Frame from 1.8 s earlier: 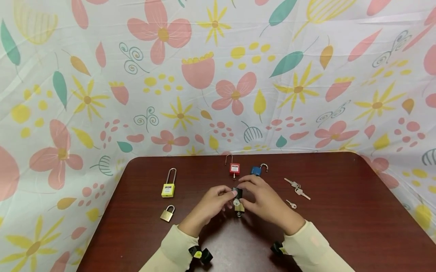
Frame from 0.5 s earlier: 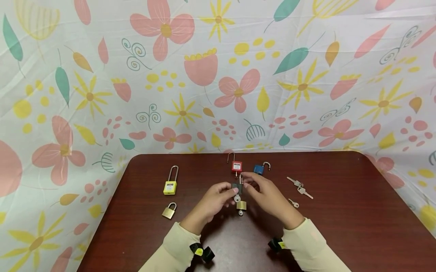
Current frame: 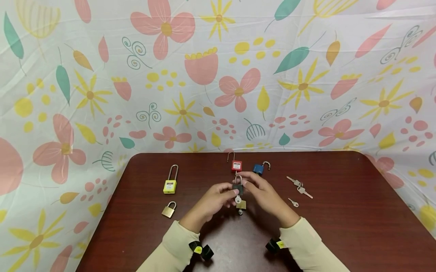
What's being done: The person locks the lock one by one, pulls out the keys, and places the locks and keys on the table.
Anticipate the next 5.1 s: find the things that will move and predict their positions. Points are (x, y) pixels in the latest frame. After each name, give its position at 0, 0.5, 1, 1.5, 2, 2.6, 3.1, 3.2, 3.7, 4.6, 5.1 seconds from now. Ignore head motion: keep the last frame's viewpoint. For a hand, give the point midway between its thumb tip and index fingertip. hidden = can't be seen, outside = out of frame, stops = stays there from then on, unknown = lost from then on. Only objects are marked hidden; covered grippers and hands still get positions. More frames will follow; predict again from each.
black padlock: (238, 190) (238, 191) (237, 189) (237, 188) (235, 185) (230, 178) (227, 176) (227, 176) (225, 175) (219, 174) (201, 168)
silver key: (238, 199) (238, 199) (236, 198) (236, 197) (235, 195) (234, 187) (233, 186) (233, 186) (233, 187) (244, 175) (257, 167)
left hand: (245, 193) (246, 191) (245, 189) (244, 189) (243, 186) (237, 179) (234, 178) (234, 178) (233, 176) (227, 173) (209, 166)
right hand: (247, 178) (245, 177) (245, 177) (244, 179) (245, 175) (241, 190) (241, 191) (241, 192) (242, 193) (251, 180) (264, 173)

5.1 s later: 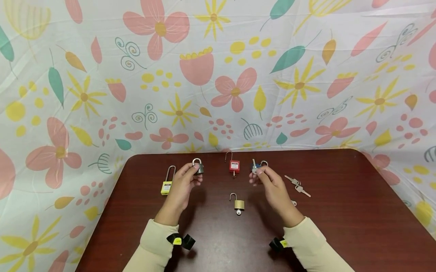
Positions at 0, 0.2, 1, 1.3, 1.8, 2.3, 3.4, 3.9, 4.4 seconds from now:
black padlock: (198, 169) (188, 169) (154, 189) (149, 200) (148, 213) (148, 215) stops
silver key: (255, 167) (262, 169) (290, 182) (297, 189) (304, 202) stops
left hand: (206, 167) (196, 167) (163, 185) (158, 197) (156, 210) (156, 213) stops
right hand: (262, 173) (270, 174) (297, 187) (306, 194) (312, 206) (315, 207) (316, 209) (290, 197) (257, 202)

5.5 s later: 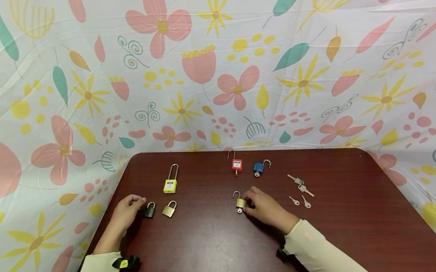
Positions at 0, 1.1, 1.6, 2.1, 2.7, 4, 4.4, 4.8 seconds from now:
brass padlock: (241, 203) (229, 190) (227, 189) (231, 193) (232, 193) (229, 190) (225, 186) (222, 181)
small silver key: (240, 211) (228, 198) (226, 197) (229, 202) (231, 202) (229, 199) (226, 195) (226, 189)
left hand: (152, 201) (229, 192) (236, 191) (240, 195) (240, 194) (237, 191) (234, 187) (229, 182)
right hand: (251, 205) (238, 191) (236, 190) (235, 176) (237, 178) (236, 179) (234, 179) (232, 191)

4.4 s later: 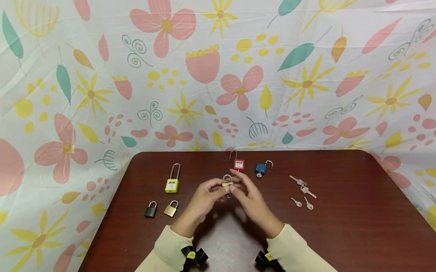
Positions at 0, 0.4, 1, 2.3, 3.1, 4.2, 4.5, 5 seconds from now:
brass padlock: (228, 186) (224, 182) (226, 181) (202, 171) (156, 180) (137, 208) stops
small silver key: (228, 195) (228, 190) (230, 190) (248, 178) (291, 182) (317, 203) stops
left hand: (236, 187) (231, 183) (233, 183) (210, 168) (162, 176) (143, 203) stops
right hand: (237, 179) (234, 191) (237, 193) (256, 182) (299, 187) (323, 204) (326, 207) (327, 208)

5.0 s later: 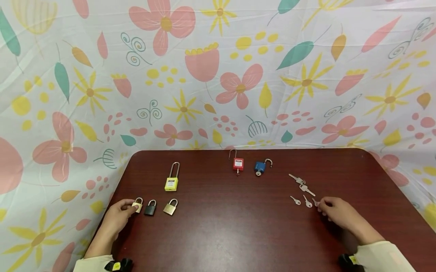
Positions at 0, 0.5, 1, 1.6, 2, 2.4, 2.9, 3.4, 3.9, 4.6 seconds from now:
blue padlock: (260, 166) (260, 166) (260, 166) (260, 166) (260, 166) (260, 166) (260, 166) (261, 167) (256, 170) (239, 179)
round-headed silver key: (258, 174) (258, 174) (258, 174) (258, 174) (258, 174) (258, 174) (258, 173) (259, 174) (255, 178) (239, 189)
left hand: (143, 204) (143, 204) (143, 204) (144, 202) (147, 193) (166, 183) (190, 179) (208, 179) (220, 176) (234, 176)
right hand: (325, 206) (326, 208) (326, 208) (310, 188) (291, 181) (276, 175) (270, 167) (269, 167) (265, 171) (249, 179)

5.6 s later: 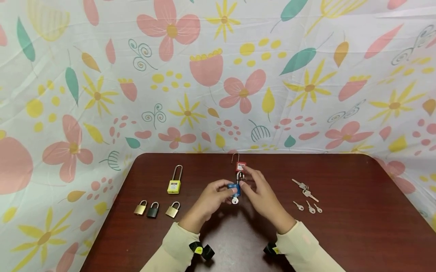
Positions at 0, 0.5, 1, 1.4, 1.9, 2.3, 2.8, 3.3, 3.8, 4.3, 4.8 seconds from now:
blue padlock: (234, 190) (237, 195) (239, 195) (241, 196) (239, 196) (239, 196) (232, 186) (230, 181) (231, 181) (228, 179) (224, 178)
round-headed silver key: (235, 200) (238, 204) (239, 205) (240, 206) (239, 206) (239, 206) (233, 196) (235, 191) (236, 190) (236, 190) (245, 182)
left hand: (243, 189) (248, 192) (250, 194) (251, 194) (249, 194) (249, 192) (242, 184) (237, 178) (238, 178) (234, 175) (232, 174)
right hand: (248, 174) (243, 177) (244, 178) (246, 179) (245, 180) (244, 180) (242, 180) (241, 193) (243, 194) (243, 195) (250, 187)

